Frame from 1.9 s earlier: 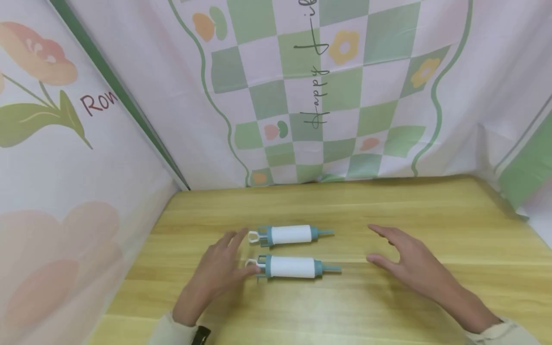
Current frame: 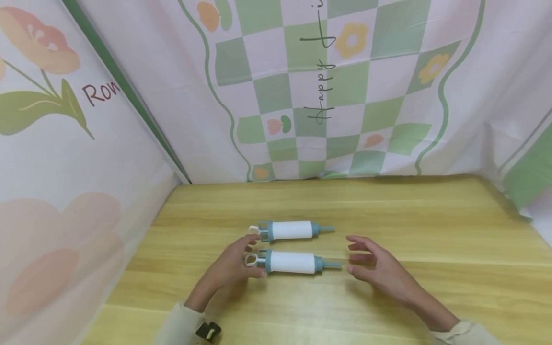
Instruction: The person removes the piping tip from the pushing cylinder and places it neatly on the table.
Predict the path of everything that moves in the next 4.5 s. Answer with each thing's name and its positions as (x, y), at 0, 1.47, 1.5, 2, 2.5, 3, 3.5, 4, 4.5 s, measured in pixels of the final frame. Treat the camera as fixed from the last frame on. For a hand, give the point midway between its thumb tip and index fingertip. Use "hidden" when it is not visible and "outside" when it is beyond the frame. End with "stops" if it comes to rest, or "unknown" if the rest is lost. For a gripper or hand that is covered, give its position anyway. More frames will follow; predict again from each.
left hand: (275, 254) (282, 258) (282, 259) (282, 262) (283, 264) (283, 267) (283, 267) (283, 260) (285, 254)
right hand: (358, 251) (339, 257) (339, 258) (332, 262) (328, 265) (328, 269) (328, 266) (332, 262) (335, 259)

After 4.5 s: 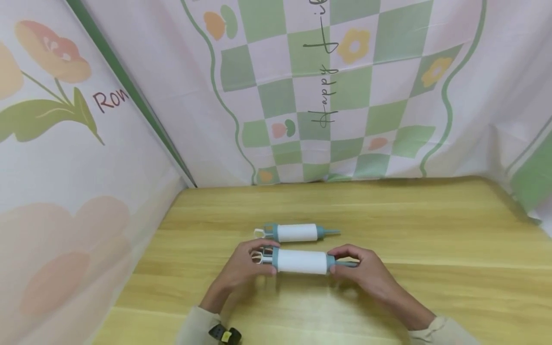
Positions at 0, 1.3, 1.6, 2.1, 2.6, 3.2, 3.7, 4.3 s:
white piping cylinder with plunger: (296, 262) (305, 251) (307, 254) stops
long teal piping tip: (346, 264) (358, 249) (363, 251) (365, 254) stops
teal screw ring: (331, 264) (343, 250) (345, 252) stops
left hand: (290, 257) (300, 251) stops
right hand: (340, 261) (355, 245) (359, 239) (356, 250) (356, 250) (358, 243) stops

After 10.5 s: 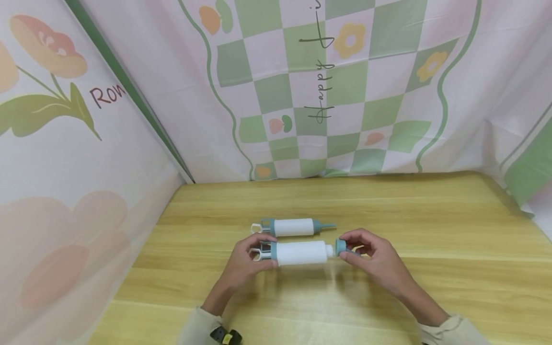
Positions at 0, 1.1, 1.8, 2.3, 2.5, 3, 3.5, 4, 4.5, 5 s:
white piping cylinder with plunger: (295, 253) (295, 266) (291, 264) (290, 266) (295, 260) stops
long teal piping tip: (354, 251) (353, 251) (351, 252) (350, 252) (350, 252) (349, 252) (347, 253) (344, 254) (342, 257) (339, 260)
teal screw ring: (341, 247) (340, 249) (338, 250) (337, 250) (338, 251) (338, 251) (336, 252) (333, 253) (331, 256) (327, 259)
left hand: (288, 252) (288, 263) (286, 264) (286, 263) (287, 259) (291, 255) (307, 251) (316, 254) (325, 258) (333, 260)
right hand: (351, 246) (352, 248) (350, 249) (349, 249) (349, 249) (351, 248) (350, 249) (347, 251) (345, 256) (341, 258)

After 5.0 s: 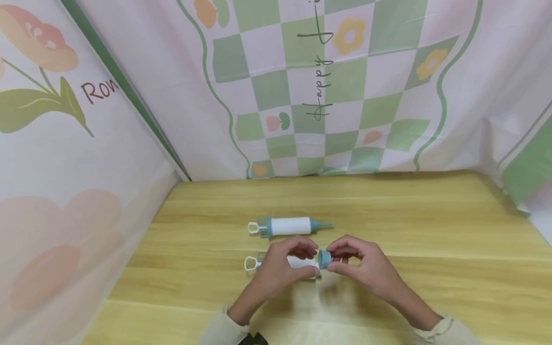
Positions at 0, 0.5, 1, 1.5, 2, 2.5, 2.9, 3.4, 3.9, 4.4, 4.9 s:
long teal piping tip: (336, 260) (333, 261) (332, 258) (329, 258) (328, 256) (328, 255) (326, 256) (322, 256) stops
teal screw ring: (324, 259) (322, 261) (322, 257) (317, 253) stops
right hand: (339, 258) (335, 259) (335, 256) (344, 254) (346, 257) (347, 256) (343, 256) (338, 257) (337, 257) (331, 253) (328, 254)

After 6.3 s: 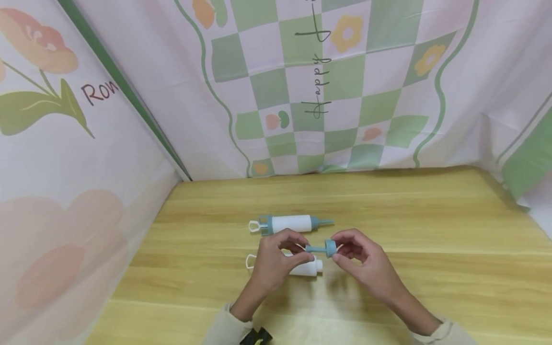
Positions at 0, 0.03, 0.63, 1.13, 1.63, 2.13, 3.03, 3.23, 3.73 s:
long teal piping tip: (317, 249) (318, 249) (322, 250) (335, 252) (339, 250) (353, 256) (369, 259) (374, 262) (378, 271)
teal screw ring: (330, 248) (331, 248) (349, 248) (365, 251) (385, 251) (396, 256) (404, 262) stops
left hand: (323, 251) (323, 251) (327, 255) (337, 255) (344, 256) (358, 261) (375, 265) (379, 266) (383, 275)
right hand: (344, 247) (345, 247) (361, 247) (377, 251) (395, 251) (406, 254) (413, 263) stops

